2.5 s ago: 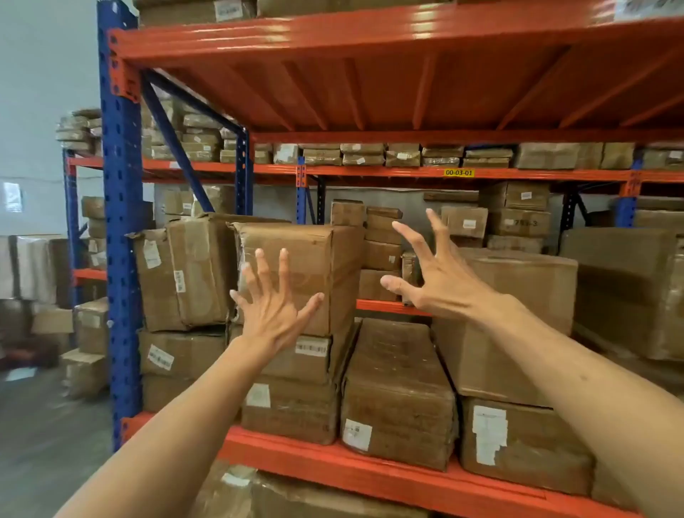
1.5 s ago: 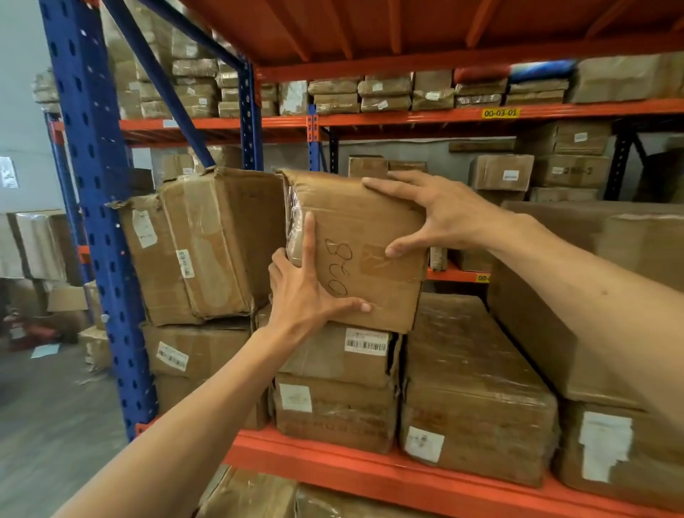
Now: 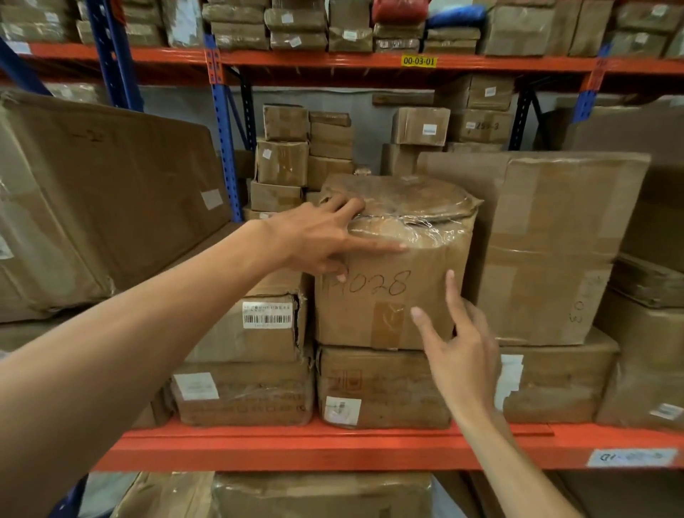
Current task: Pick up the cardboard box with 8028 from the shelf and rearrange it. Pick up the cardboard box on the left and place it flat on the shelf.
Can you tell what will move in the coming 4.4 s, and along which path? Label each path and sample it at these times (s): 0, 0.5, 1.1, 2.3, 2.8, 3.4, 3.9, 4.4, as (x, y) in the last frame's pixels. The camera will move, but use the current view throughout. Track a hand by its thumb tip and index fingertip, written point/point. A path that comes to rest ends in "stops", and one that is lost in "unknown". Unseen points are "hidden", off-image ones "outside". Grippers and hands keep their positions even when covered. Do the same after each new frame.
taped cardboard box with barcode label: (96, 203) (96, 203) (96, 203) (57, 186) (170, 218) (228, 246) (233, 241) (217, 238)
left hand: (348, 266)/(404, 226) (341, 272)/(369, 202) (126, 249)/outside (118, 250)/outside (148, 248)/(78, 161) (191, 276)/(155, 205) (195, 276)/(145, 191) (13, 247)/outside
right hand: (415, 309)/(454, 269) (415, 239)/(415, 204) (200, 216)/(169, 125) (54, 150)/(17, 99) (196, 233)/(206, 150) (260, 278)/(281, 215) (269, 264)/(291, 204) outside

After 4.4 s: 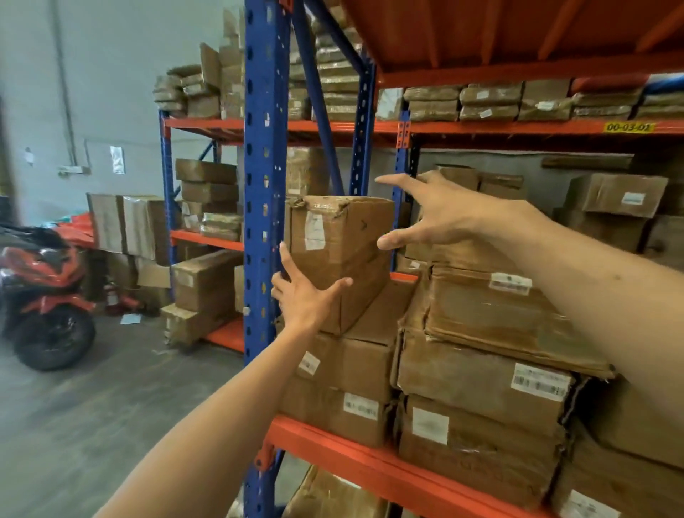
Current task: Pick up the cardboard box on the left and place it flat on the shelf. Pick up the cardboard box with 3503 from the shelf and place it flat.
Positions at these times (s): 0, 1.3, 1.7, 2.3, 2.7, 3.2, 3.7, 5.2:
cardboard box with torn white label: (335, 256) (342, 274) (340, 291) (344, 296) (394, 295) stops
left hand: (351, 276)/(280, 242) (309, 307)/(330, 220) (304, 329)/(317, 261) (313, 328)/(330, 270) (356, 301)/(355, 254) (643, 273)/(627, 228) outside outside
right hand: (372, 244)/(374, 177) (347, 316)/(354, 234) (346, 327)/(363, 262) (362, 328)/(372, 275) (384, 312)/(387, 269) outside outside outside

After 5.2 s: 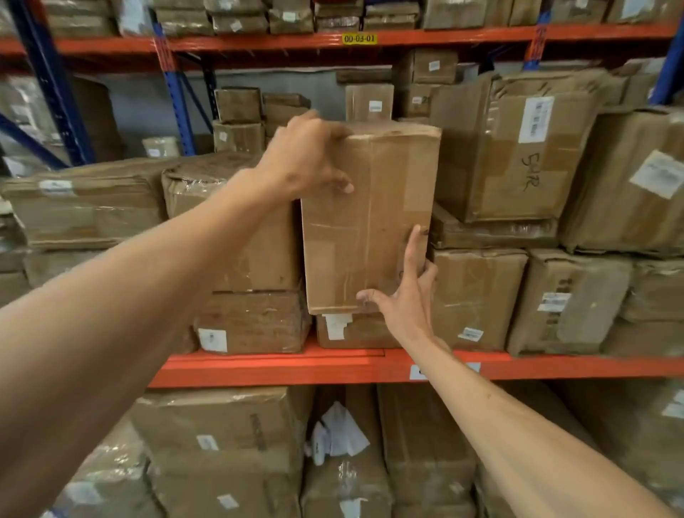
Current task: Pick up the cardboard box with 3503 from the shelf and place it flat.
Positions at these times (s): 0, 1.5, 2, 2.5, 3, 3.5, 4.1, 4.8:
cardboard box marked 3503: (369, 219) (350, 202) (362, 177) (363, 213) (368, 206) (345, 106) (283, 102) (382, 120)
left hand: (351, 188)/(345, 133) (306, 181)/(379, 63) (316, 162)/outside (298, 201)/(321, 87) (339, 168)/(352, 90) (257, 82)/(247, 25) (221, 104)/outside (319, 129)/(293, 12)
right hand: (358, 291)/(423, 227) (334, 306)/(423, 239) (382, 283)/(467, 183) (369, 299)/(480, 271) (383, 278)/(401, 263) (399, 157)/(429, 133) (334, 168)/(393, 21) (447, 183)/(509, 24)

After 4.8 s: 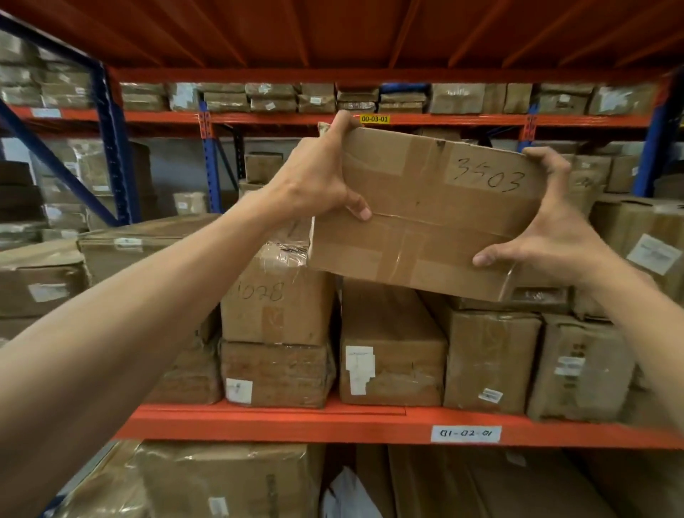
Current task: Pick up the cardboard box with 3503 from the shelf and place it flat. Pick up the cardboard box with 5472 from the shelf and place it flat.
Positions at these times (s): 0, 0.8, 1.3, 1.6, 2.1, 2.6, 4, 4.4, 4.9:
cardboard box marked 3503: (425, 214) (380, 270) (376, 307) (374, 302) (375, 289) (377, 280) (460, 289) stops
cardboard box marked 5472: (582, 187) (582, 187) (582, 187) (582, 187) (582, 187) (582, 187) (621, 223) (670, 229) outside
left hand: (375, 217)/(359, 135) (332, 273)/(312, 207) (337, 320)/(319, 274) (340, 310)/(326, 262) (344, 296)/(354, 263) (346, 287)/(356, 257) (538, 239)/(565, 166) (559, 233)/(580, 157) (589, 222)/(596, 127)
right hand: (477, 263)/(521, 153) (440, 307)/(462, 199) (422, 342)/(434, 268) (413, 342)/(394, 273) (389, 333)/(389, 275) (387, 321)/(388, 268) (544, 259)/(603, 237) (553, 266)/(634, 234) (578, 275)/outside

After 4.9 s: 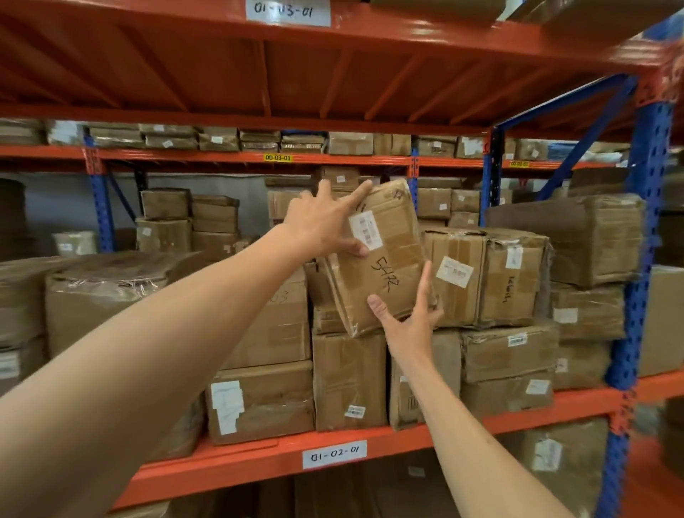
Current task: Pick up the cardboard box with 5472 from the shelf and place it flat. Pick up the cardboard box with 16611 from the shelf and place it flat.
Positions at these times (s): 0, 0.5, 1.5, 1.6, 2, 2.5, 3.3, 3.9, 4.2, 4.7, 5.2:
cardboard box marked 5472: (376, 258) (388, 285) (338, 266) (346, 267) (363, 276) (356, 271) stops
cardboard box with large slanted label: (454, 278) (454, 278) (454, 278) (454, 278) (454, 278) (454, 278) (454, 278) (454, 278) (454, 278) (454, 278) (439, 280)
left hand: (370, 252)/(367, 178) (376, 281)/(416, 220) (308, 286)/(321, 206) (317, 284)/(327, 214) (341, 298)/(327, 240) (336, 295)/(333, 235) (331, 296)/(330, 238) (328, 298)/(332, 238) (343, 309)/(335, 246) (371, 306)/(377, 243) (431, 284)/(451, 219)
right hand: (364, 295)/(431, 258) (340, 322)/(431, 303) (366, 282)/(375, 232) (375, 277)/(381, 237) (389, 273)/(378, 232) (377, 300)/(368, 256) (377, 302)/(367, 261) (388, 317)/(377, 276) (404, 315)/(393, 274) (442, 320)/(449, 278) (453, 313)/(478, 280)

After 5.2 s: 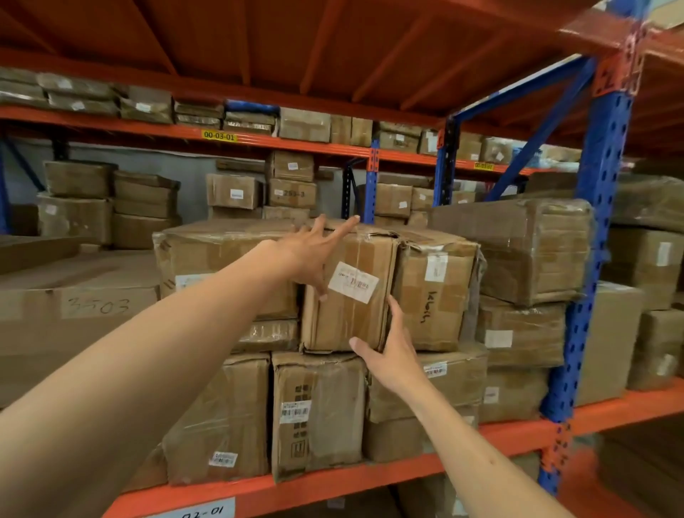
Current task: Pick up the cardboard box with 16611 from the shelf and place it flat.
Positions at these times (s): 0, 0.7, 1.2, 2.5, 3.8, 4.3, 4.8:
cardboard box with large slanted label: (348, 290) (358, 290) (359, 297) (369, 309) (355, 298) stops
left hand: (324, 298)/(356, 213) (328, 289)/(355, 220) (332, 297)/(360, 225) (356, 287)/(364, 219) (345, 279)/(366, 207) (416, 291)/(437, 224) (448, 291)/(462, 228)
right hand: (350, 336)/(389, 294) (349, 337)/(391, 291) (356, 338)/(400, 301) (358, 349)/(399, 332) (408, 327)/(411, 323) (457, 319)/(463, 303) (491, 316)/(476, 319)

